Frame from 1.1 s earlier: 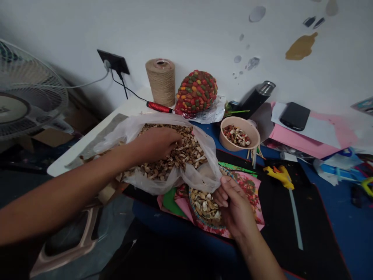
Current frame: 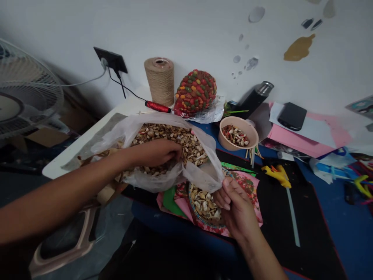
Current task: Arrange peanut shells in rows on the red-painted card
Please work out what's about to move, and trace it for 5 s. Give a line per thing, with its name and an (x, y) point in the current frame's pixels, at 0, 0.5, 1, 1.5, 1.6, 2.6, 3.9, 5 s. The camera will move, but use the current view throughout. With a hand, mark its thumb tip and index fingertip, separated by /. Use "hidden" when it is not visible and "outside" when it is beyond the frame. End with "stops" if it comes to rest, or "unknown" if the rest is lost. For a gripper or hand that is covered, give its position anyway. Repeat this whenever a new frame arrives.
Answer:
small peanut shell piece: hidden hidden hidden hidden hidden hidden (203, 167) (232, 194)
left hand: (173, 155)/(176, 161) (167, 139)/(172, 141) (185, 143)/(191, 144) (153, 164)/(161, 169) (156, 161)/(165, 165) (168, 158)/(171, 160) (198, 172)/(196, 170) (209, 177)/(206, 178)
right hand: (223, 180)/(225, 189) (224, 180)/(225, 189) (221, 179)/(223, 189) (223, 180)/(224, 192) (223, 182)/(223, 192) (222, 182)/(224, 195) (201, 171)/(204, 168) (236, 195)/(229, 194)

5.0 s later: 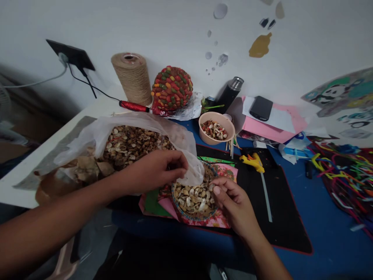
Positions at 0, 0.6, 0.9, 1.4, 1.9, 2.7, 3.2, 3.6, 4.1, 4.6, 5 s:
white plastic bag of peanut shells: (140, 146) (140, 146) (140, 146) (140, 146) (140, 146) (140, 146) (140, 146) (140, 146) (140, 146) (126, 152) (129, 154)
small peanut shell piece: (211, 187) (203, 191) (201, 190) (200, 200) (207, 193) (199, 192) hidden hidden hidden hidden hidden
left hand: (187, 173)/(185, 175) (201, 197)/(196, 204) (194, 193)/(194, 199) (195, 203)/(193, 207) (190, 191)/(189, 195) (194, 193)/(190, 202) (200, 196)/(202, 202) (185, 190)/(187, 192) (153, 131)/(159, 129) (160, 136)/(167, 136) (162, 142)/(163, 144)
right hand: (214, 187)/(209, 187) (207, 191)/(204, 192) (204, 191)/(202, 190) (200, 203)/(202, 201) (211, 192)/(209, 200) (203, 192)/(198, 199) (212, 193)/(206, 188) (217, 189)/(211, 184) (206, 181)/(205, 172) (191, 158)/(192, 166) (198, 164)/(198, 173)

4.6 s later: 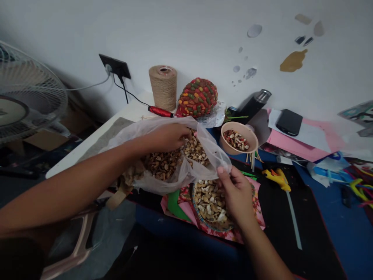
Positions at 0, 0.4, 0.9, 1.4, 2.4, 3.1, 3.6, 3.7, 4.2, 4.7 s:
left hand: (186, 141)/(191, 141) (186, 147)/(186, 148) (182, 138)/(188, 133) unknown
right hand: (218, 166)/(216, 174) (224, 173)/(222, 182) (228, 171)/(224, 177) (232, 174)/(227, 175) (231, 174)/(227, 178) (230, 175)/(227, 180) (233, 177)/(228, 180) (233, 177)/(229, 181) (227, 176)/(224, 181) (224, 177)/(222, 183)

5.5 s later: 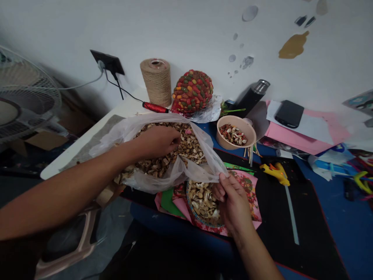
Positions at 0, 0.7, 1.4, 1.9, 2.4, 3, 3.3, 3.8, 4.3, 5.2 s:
left hand: (176, 144)/(176, 145) (179, 149)/(176, 150) (201, 199)/(202, 199) (200, 206)/(200, 210) (181, 151)/(185, 149) (164, 158)/(164, 161) (159, 152)/(167, 156) (168, 135)/(178, 129) (166, 161)/(167, 161) (171, 139)/(173, 141)
right hand: (220, 173)/(218, 179) (219, 173)/(218, 180) (218, 172)/(217, 178) (219, 173)/(218, 179) (221, 174)/(218, 179) (221, 173)/(220, 180) (219, 174)/(218, 182) (217, 174)/(219, 185) (216, 174)/(220, 187) (218, 175)/(218, 183)

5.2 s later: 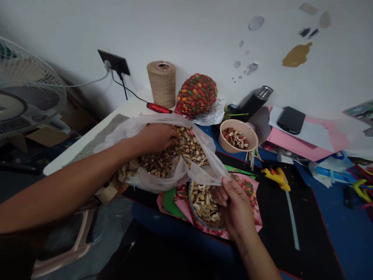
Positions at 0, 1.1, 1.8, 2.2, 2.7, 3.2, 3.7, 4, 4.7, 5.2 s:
left hand: (175, 140)/(176, 142) (175, 147)/(175, 149) (197, 197)/(205, 198) (162, 152)/(168, 154) (151, 160)/(157, 167) (167, 146)/(178, 150) (160, 150)/(169, 151) (150, 145)/(152, 148) (175, 159)/(174, 161) (163, 144)/(166, 143)
right hand: (222, 177)/(221, 185) (223, 178)/(223, 188) (223, 177)/(224, 187) (222, 178)/(221, 186) (221, 178)/(223, 190) (221, 180)/(224, 192) (224, 180)/(227, 192) (222, 181)/(226, 194) stops

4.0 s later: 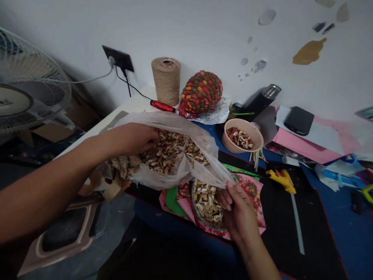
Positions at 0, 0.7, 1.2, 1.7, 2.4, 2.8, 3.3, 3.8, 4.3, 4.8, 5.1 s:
left hand: (154, 143)/(155, 146) (178, 158)/(176, 159) (167, 142)/(169, 141) (168, 158)/(168, 159) (207, 198)/(204, 199) (169, 145)/(171, 146) (163, 132)/(166, 120) (180, 141)/(187, 130) (147, 147)/(149, 150) (157, 150)/(155, 151) (157, 140)/(161, 138)

